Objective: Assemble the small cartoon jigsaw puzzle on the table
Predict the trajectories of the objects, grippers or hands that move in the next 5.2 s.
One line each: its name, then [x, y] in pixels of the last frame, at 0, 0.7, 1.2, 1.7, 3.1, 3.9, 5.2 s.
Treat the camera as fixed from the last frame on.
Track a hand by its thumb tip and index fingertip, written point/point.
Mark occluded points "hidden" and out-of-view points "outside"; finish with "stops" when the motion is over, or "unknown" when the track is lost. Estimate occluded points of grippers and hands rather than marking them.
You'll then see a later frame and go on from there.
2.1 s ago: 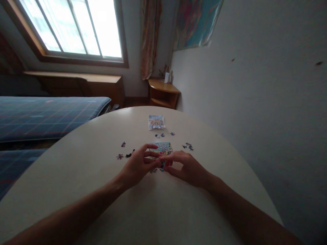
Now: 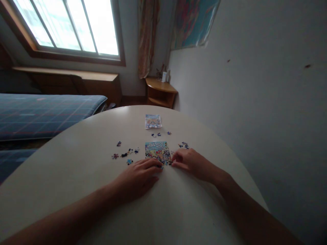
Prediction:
dark patterned puzzle piece: [183, 143] [183, 143] [183, 143] hidden [185, 144] [185, 146] [172, 176]
right hand: [173, 164]/[173, 163] [172, 163]/[168, 161] [173, 165]/[170, 164] [181, 157]/[178, 157] [185, 144]/[186, 145] [185, 146]/[186, 145] [170, 173]/[176, 173]

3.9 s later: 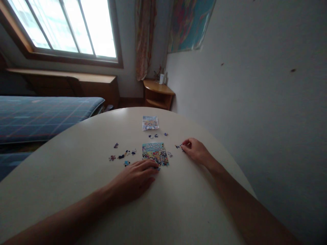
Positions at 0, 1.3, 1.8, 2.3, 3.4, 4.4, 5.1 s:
dark patterned puzzle piece: [182, 146] [169, 176] [167, 177] [166, 179] [157, 180] [148, 192] [146, 193]
left hand: [152, 177]/[160, 175] [152, 175]/[158, 173] [152, 175]/[158, 173] [151, 176]/[158, 173] [151, 197]/[156, 192] [110, 158]/[109, 156] [110, 151]/[110, 153]
right hand: [182, 146]/[183, 146] [167, 174]/[172, 174] [168, 177]/[170, 177] [170, 181]/[168, 180] [161, 177]/[155, 177] [151, 195]/[153, 189] [149, 196]/[153, 191]

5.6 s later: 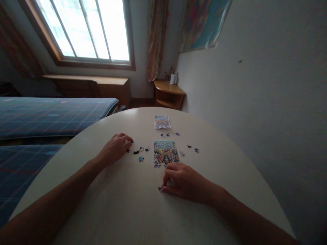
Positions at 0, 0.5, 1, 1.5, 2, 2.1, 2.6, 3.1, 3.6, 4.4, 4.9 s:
blue and purple puzzle piece: [132, 142] [131, 142] [162, 164] [176, 175] [183, 180] stops
pale pink and white puzzle piece: [182, 153] [182, 153] [182, 153] [182, 153] [182, 153] [182, 153] [182, 153] [182, 153] [186, 158] [184, 155] [184, 155]
left hand: [131, 142]/[133, 142] [131, 143]/[133, 139] [163, 168]/[164, 164] [167, 180]/[169, 170] [178, 223]/[189, 186] [178, 223]/[189, 186] [178, 221]/[188, 184] [178, 221]/[189, 184] [178, 218]/[186, 184] [171, 193]/[176, 182] [128, 150]/[127, 150]
right hand: [163, 191]/[165, 186] [161, 190]/[163, 184] [167, 166]/[164, 162] [179, 173]/[178, 174] [186, 179]/[184, 181] [186, 179]/[184, 181] [185, 178]/[184, 180] [183, 154]/[180, 149] [187, 161]/[184, 158] [187, 157]/[184, 156] [187, 156]/[183, 155]

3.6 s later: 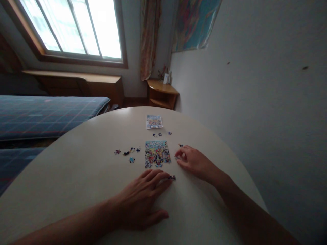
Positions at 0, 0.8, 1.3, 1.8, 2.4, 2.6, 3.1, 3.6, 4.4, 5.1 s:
blue and purple puzzle piece: [173, 178] [172, 178] [172, 178] [171, 178] [161, 183] [161, 184] [160, 184] [160, 183] [171, 183] [171, 181]
pinkish red puzzle piece: [117, 152] [117, 152] [118, 151] [119, 156] [155, 173] [157, 176] [158, 177] [160, 178] [165, 177] [170, 176]
left hand: [168, 218]/[176, 183] [161, 193]/[166, 181] [117, 151]/[117, 151] [117, 154]/[118, 155] [153, 171]/[157, 169] [156, 174]/[159, 173] [157, 177]/[161, 177] [157, 174]/[159, 180] [167, 209]/[174, 183] [169, 214]/[173, 185]
right hand: [178, 160]/[175, 157] [179, 156]/[175, 155] [178, 155]/[175, 154] [174, 176]/[174, 172] [166, 183]/[165, 179] [165, 182]/[164, 176] [164, 182]/[161, 175] [165, 181]/[161, 179] [178, 157]/[178, 155] [178, 158]/[177, 157]

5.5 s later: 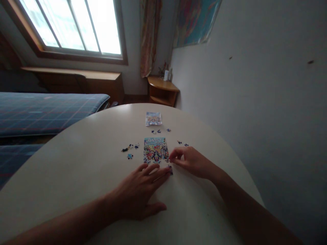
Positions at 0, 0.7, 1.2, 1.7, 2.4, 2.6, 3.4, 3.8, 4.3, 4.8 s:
left hand: [164, 208]/[171, 175] [164, 205]/[172, 171] [165, 206]/[172, 172] [164, 205]/[172, 172] [164, 205]/[172, 171] [164, 204]/[172, 170] [147, 173]/[154, 157] [148, 176]/[156, 160] [148, 188]/[152, 187] [148, 186]/[154, 187]
right hand: [172, 160]/[170, 162] [171, 158]/[167, 161] [171, 160]/[168, 159] [170, 161]/[167, 162] [171, 162]/[168, 164] [172, 165]/[169, 167] [170, 153]/[168, 150] [175, 144]/[170, 138] [179, 142]/[175, 142] [174, 138]/[173, 134]

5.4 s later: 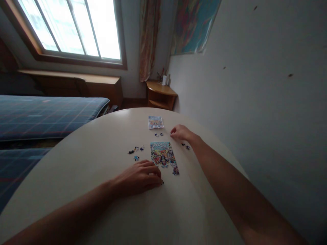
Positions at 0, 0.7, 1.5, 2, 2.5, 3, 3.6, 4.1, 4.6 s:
dark patterned puzzle piece: [161, 182] [162, 181] [158, 177] [159, 175] [159, 176] [157, 176] [157, 176] [157, 175] [157, 173]
purple and white puzzle piece: [171, 134] [158, 159] [157, 167] [157, 170] [157, 171] [156, 172] [155, 172] [155, 171] [155, 168]
left hand: [160, 185]/[164, 185] [156, 161]/[157, 161] [153, 167]/[158, 165] [153, 173]/[162, 171] [155, 172]/[162, 171] [152, 167]/[154, 168] [148, 168]/[157, 157] stops
right hand: [171, 136]/[171, 135] [158, 162]/[156, 160] [158, 182]/[160, 180] [159, 180]/[162, 173] [158, 179]/[161, 173] [156, 181]/[159, 174] [156, 182]/[157, 174] [157, 180]/[157, 171] [156, 177]/[157, 169]

